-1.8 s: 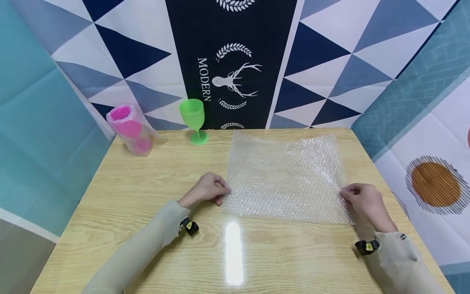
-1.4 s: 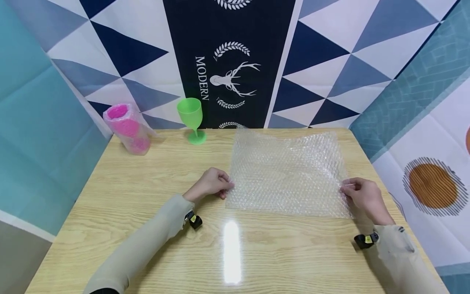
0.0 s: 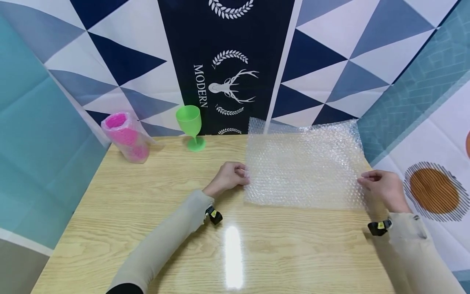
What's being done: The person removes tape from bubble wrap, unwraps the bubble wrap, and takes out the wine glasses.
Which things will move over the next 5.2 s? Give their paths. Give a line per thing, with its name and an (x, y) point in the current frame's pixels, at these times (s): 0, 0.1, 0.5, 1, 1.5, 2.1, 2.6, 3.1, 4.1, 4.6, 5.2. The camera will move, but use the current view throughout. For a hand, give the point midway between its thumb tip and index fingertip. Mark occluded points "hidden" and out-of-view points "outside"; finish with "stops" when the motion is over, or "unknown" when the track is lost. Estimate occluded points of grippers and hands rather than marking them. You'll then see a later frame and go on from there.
clear bubble wrap sheet: (305, 164) (307, 164) (314, 162) (319, 162) (320, 161) (322, 161) (321, 162) stops
left hand: (257, 176) (259, 176) (267, 174) (271, 175) (275, 175) (277, 177) (277, 176) (277, 172) (276, 173) (268, 173) (249, 183)
right hand: (369, 179) (371, 178) (376, 176) (381, 174) (383, 171) (384, 170) (388, 169) (384, 173) (378, 173) (365, 173) (322, 183)

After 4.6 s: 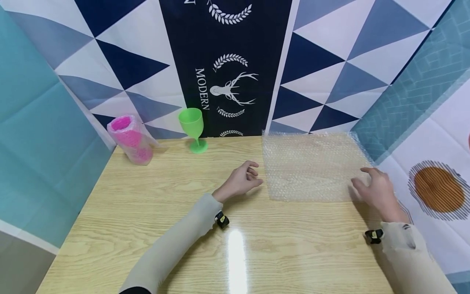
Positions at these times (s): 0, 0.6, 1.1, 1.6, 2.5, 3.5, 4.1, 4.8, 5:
clear bubble wrap sheet: (134, 141) (134, 141) (134, 141) (134, 141) (134, 141) (142, 142) (140, 144) (145, 150) (147, 152)
pink plastic goblet: (131, 139) (131, 139) (131, 139) (131, 139) (131, 139) (136, 139) (136, 141) (138, 147) (142, 150)
left hand: (269, 173) (249, 183) (219, 183) (191, 173) (156, 140) (143, 126) (135, 129) (139, 136) (143, 138)
right hand: (366, 173) (322, 183) (305, 190) (282, 192) (255, 186) (234, 189) (225, 197) (223, 198) (224, 194)

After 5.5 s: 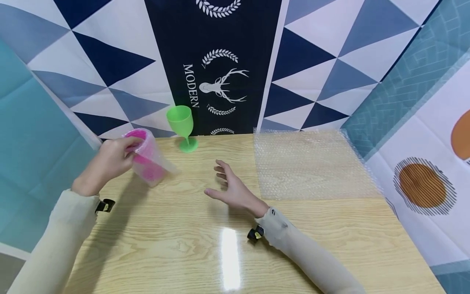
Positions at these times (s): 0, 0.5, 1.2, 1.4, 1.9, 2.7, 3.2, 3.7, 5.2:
clear bubble wrap sheet: (148, 159) (169, 166) (194, 177) (200, 179) (211, 185) (214, 197) (214, 197) (203, 193) (217, 197)
pink plastic goblet: (144, 156) (165, 162) (190, 173) (197, 176) (209, 181) (213, 193) (213, 192) (212, 185) (211, 194)
left hand: (145, 147) (166, 156) (193, 172) (199, 175) (211, 183) (215, 183) (218, 184) stops
right hand: (218, 174) (214, 170) (211, 173) (212, 174) (223, 181) (232, 194) (229, 192) (217, 203) (244, 180)

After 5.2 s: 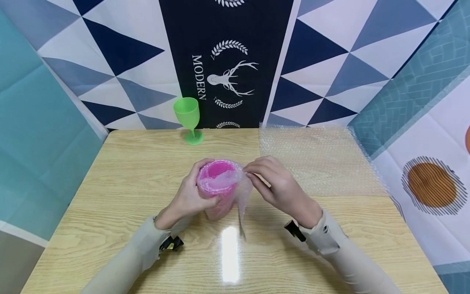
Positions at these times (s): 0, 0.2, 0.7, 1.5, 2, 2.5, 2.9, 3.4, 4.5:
clear bubble wrap sheet: (226, 189) (227, 188) (229, 184) (228, 185) (228, 185) (227, 183) (228, 180) (233, 179) (235, 177)
pink plastic goblet: (218, 187) (216, 188) (214, 189) (217, 186) (203, 197) stops
left hand: (224, 180) (223, 181) (221, 183) (218, 178) (220, 186) (226, 195) (225, 189) (217, 186) (217, 195)
right hand: (253, 174) (260, 170) (273, 163) (257, 180) (255, 179) (253, 182) (255, 179) (267, 174) (281, 164)

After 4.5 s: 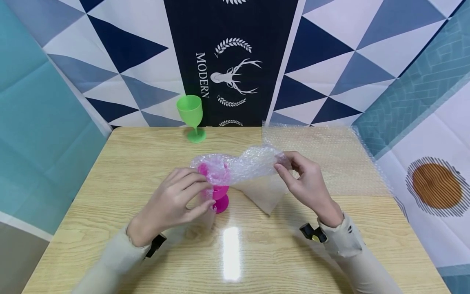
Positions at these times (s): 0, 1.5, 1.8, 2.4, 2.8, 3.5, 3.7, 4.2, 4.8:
clear bubble wrap sheet: (238, 176) (242, 172) (242, 172) (242, 172) (240, 168) (230, 160) (230, 157) (229, 156) (217, 155)
left hand: (220, 193) (189, 174) (199, 179) (203, 177) (192, 156) (158, 128) (156, 129) (153, 128) (151, 126)
right hand: (284, 163) (298, 157) (296, 157) (299, 156) (300, 154) (312, 148) (314, 147) (316, 147) (294, 163)

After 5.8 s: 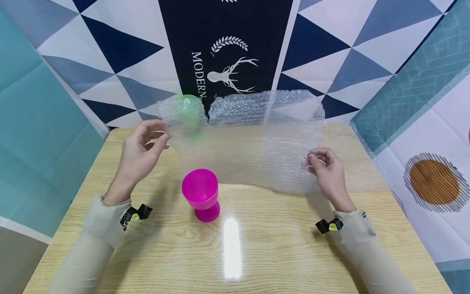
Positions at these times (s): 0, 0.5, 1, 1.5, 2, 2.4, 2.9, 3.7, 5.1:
clear bubble wrap sheet: (245, 142) (257, 144) (251, 159) (261, 156) (277, 156) (282, 157) (297, 155) (286, 162) (315, 158)
left hand: (173, 129) (174, 137) (185, 148) (208, 177) (204, 183) (211, 195) (215, 198) stops
right hand: (317, 154) (319, 153) (308, 159) (314, 145) (334, 142) (341, 141) (358, 134) (341, 150) (375, 148)

